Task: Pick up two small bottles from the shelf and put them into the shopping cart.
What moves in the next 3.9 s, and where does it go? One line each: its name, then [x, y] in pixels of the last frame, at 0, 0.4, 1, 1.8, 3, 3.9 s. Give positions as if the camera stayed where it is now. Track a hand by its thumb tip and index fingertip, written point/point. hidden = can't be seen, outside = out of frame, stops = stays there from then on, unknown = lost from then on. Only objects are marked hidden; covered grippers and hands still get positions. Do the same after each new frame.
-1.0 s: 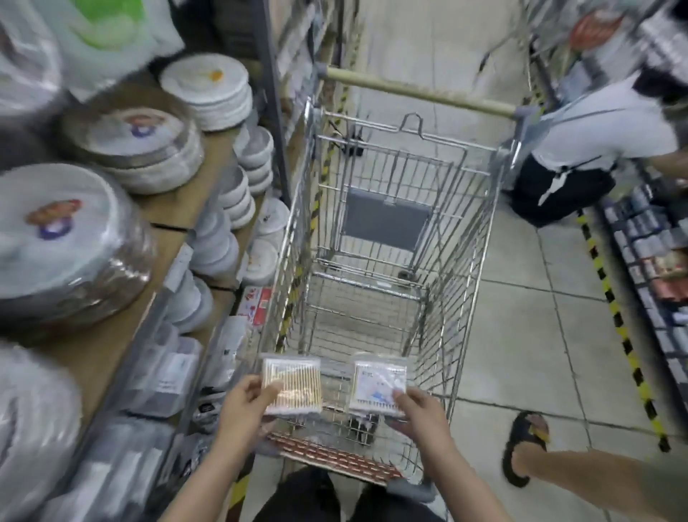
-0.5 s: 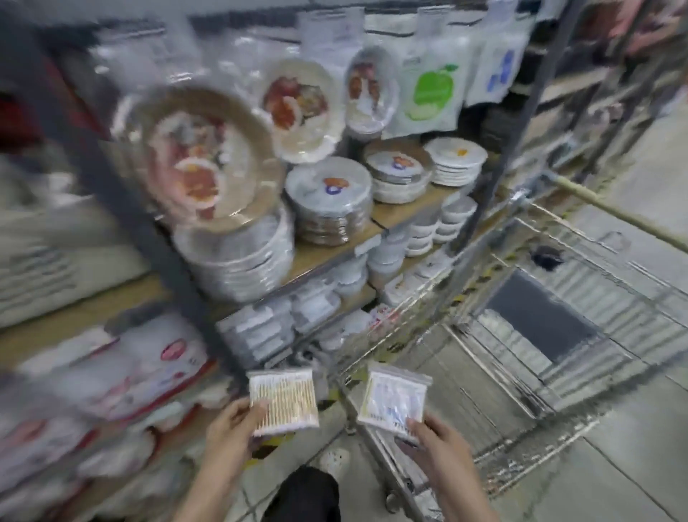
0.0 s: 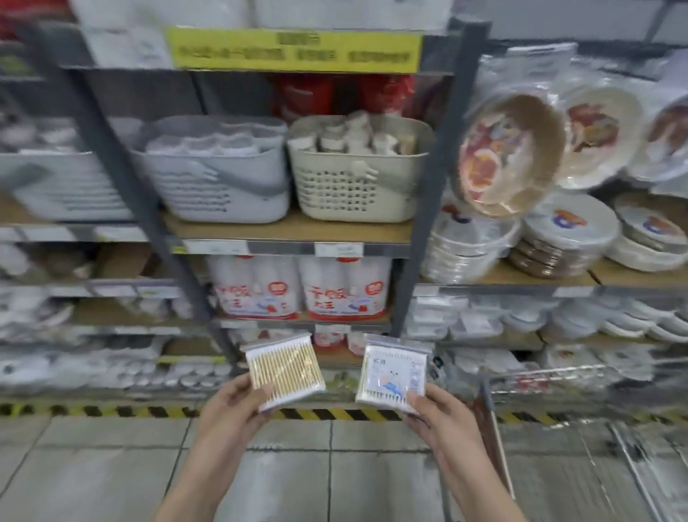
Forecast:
clear pack of wooden cotton swabs: [285, 370] [39, 411] outside outside [46, 117] [87, 132]
cotton swab pack with blue cartoon label: [393, 375] [173, 370] [31, 276] [36, 123] hidden hidden
left hand: [267, 387]/[267, 378] outside/[9, 423] outside outside [33, 104]/[21, 101] [75, 141]/[75, 150]
right hand: [400, 395]/[397, 386] [178, 383]/[177, 376] [39, 279]/[46, 276] [45, 123]/[49, 110] [114, 140]/[117, 141] [113, 142]/[131, 132]

